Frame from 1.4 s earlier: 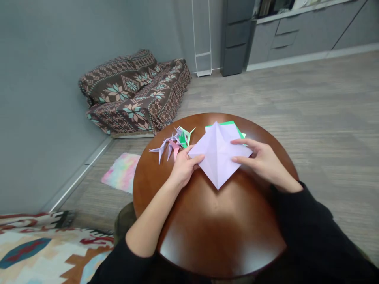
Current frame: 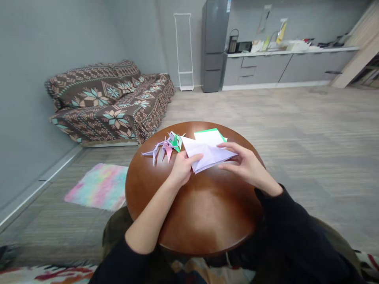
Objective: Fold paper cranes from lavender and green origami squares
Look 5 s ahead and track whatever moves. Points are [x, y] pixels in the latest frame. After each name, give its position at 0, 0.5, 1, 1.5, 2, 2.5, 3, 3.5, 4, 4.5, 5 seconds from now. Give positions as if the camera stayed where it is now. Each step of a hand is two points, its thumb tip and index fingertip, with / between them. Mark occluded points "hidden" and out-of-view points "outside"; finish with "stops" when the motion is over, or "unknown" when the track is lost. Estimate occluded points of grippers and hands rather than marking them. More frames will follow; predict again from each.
folded lavender origami paper: [207, 155] [205, 155] [207, 149] [208, 153] [208, 155] [204, 157] [201, 150] stops
left hand: [205, 155]/[204, 149] [205, 158]/[206, 145] [216, 164]/[200, 137] [209, 156]/[198, 157] [203, 152]/[189, 162] [205, 151]/[184, 138] [209, 154]/[204, 149] [203, 150]/[196, 147] [206, 152]/[201, 150] [206, 152]/[201, 150] [204, 150]/[198, 148]
right hand: [218, 165]/[217, 148] [221, 158]/[218, 156] [220, 148]/[221, 151] [219, 152]/[224, 155] [219, 152]/[227, 156] [217, 156]/[218, 157] [217, 156]/[218, 159] [212, 158]/[213, 160] [212, 151]/[212, 149] [213, 152]/[212, 152] [220, 148]/[219, 151]

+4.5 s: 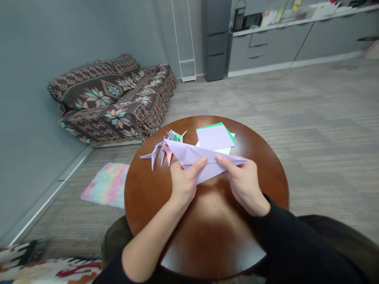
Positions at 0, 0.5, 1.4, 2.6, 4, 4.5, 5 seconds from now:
folded lavender origami paper: [203, 159] [199, 158] [198, 158] [198, 157] [203, 160] [202, 152] [190, 148]
left hand: [207, 159]/[202, 154] [206, 157]/[199, 152] [203, 155]/[194, 149] [203, 156]/[192, 149] [204, 156]/[198, 157] [213, 160]/[209, 159] [205, 157]/[199, 152]
right hand: [216, 159]/[216, 156] [226, 153]/[224, 156] [228, 151]/[228, 153] [223, 157]/[223, 155] [217, 173]/[222, 179] [211, 167]/[211, 168] [210, 163]/[212, 166]

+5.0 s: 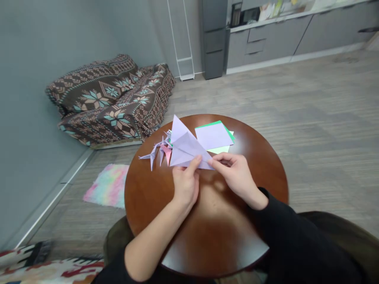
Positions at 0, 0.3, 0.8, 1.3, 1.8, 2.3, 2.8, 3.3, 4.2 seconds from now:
folded lavender origami paper: [187, 148] [179, 148] [174, 150] [173, 150] [172, 149] [175, 149] [181, 147] [189, 147] [196, 152]
left hand: [202, 156]/[196, 151] [202, 156]/[197, 155] [197, 154]/[189, 150] [194, 153]/[188, 149] [197, 153]/[189, 151] [197, 154]/[189, 150] [196, 152]/[188, 148] [199, 155]/[192, 151] [205, 160]/[200, 154]

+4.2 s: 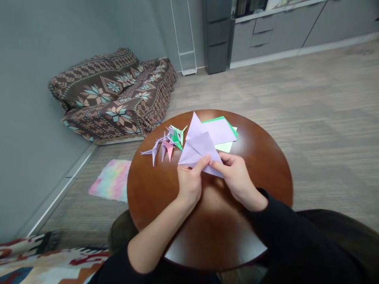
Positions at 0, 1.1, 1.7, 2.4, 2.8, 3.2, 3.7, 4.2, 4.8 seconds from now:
folded lavender origami paper: [200, 148] [176, 144] [193, 136] [222, 141] [226, 145] [212, 153] [218, 154] [217, 160] [217, 162]
left hand: [210, 156]/[204, 151] [195, 147]/[184, 142] [191, 145]/[186, 147] [218, 160]/[219, 165] [207, 151]/[211, 144] [195, 146]/[200, 142] [198, 150]/[211, 148] [218, 160]/[226, 152] [213, 157]/[218, 151]
right hand: [208, 163]/[209, 164] [217, 163]/[216, 165] [222, 157]/[223, 161] [226, 153]/[239, 132] [232, 150]/[230, 145] [226, 155]/[229, 166] [217, 172]/[205, 167] [224, 159]/[226, 163] [222, 163]/[228, 168]

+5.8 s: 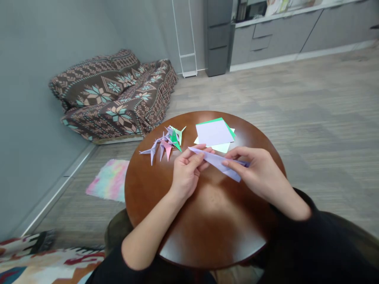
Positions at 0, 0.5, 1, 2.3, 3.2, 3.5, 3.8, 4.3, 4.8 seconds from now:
folded lavender origami paper: [219, 163] [221, 167] [221, 166] [225, 169] [222, 169] [225, 165] [224, 169] [238, 174] [238, 176]
left hand: [205, 152]/[205, 147] [208, 155]/[206, 152] [205, 153]/[204, 151] [203, 152]/[206, 154] [198, 149]/[199, 151] [198, 147]/[202, 148] [211, 158]/[212, 160] [221, 167]/[216, 165] [220, 168]/[215, 166]
right hand: [225, 161]/[225, 166] [223, 162]/[222, 169] [223, 162]/[223, 168] [228, 163]/[228, 171] [223, 164]/[228, 173] [227, 161]/[232, 171] [222, 164]/[223, 165] [232, 169]/[235, 175] [233, 171]/[237, 178]

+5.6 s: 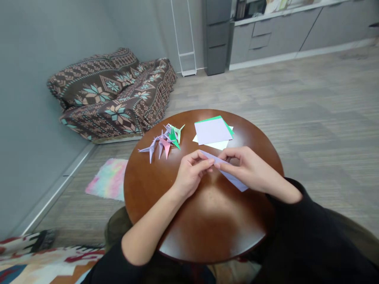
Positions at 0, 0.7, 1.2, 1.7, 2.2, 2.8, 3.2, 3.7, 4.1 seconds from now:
folded lavender origami paper: [226, 171] [226, 171] [226, 171] [224, 170] [223, 166] [225, 168] [213, 174] [208, 188] [205, 197]
left hand: [216, 161]/[211, 163] [210, 156]/[208, 156] [209, 157]/[206, 156] [195, 147]/[196, 150] [208, 153]/[206, 158] [214, 158]/[212, 164] [212, 158]/[212, 162] [217, 182]/[214, 185] [216, 190]/[212, 192]
right hand: [216, 165]/[218, 172] [217, 164]/[219, 171] [217, 165]/[219, 172] [215, 165]/[218, 172] [219, 161]/[221, 168] [220, 161]/[222, 168] [219, 169]/[222, 173] [231, 158]/[228, 153] [225, 184]/[223, 188]

